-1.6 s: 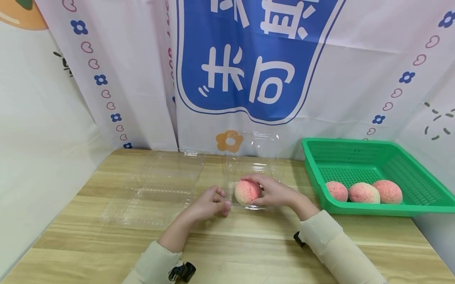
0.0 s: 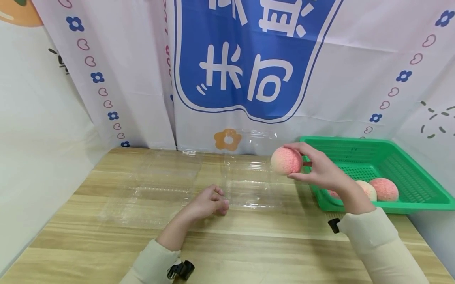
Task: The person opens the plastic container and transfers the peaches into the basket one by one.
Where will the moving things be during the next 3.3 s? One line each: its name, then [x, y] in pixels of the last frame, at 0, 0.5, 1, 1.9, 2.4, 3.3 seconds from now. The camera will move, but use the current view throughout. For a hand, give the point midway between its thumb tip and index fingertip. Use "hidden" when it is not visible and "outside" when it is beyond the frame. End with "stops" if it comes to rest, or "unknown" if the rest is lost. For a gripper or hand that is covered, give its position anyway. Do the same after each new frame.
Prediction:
pink and cream peach: [287, 161] [308, 157] [325, 156] [327, 160] [325, 164] [324, 169]
right hand: [279, 162] [301, 157] [318, 155] [318, 157] [314, 162] [314, 166]

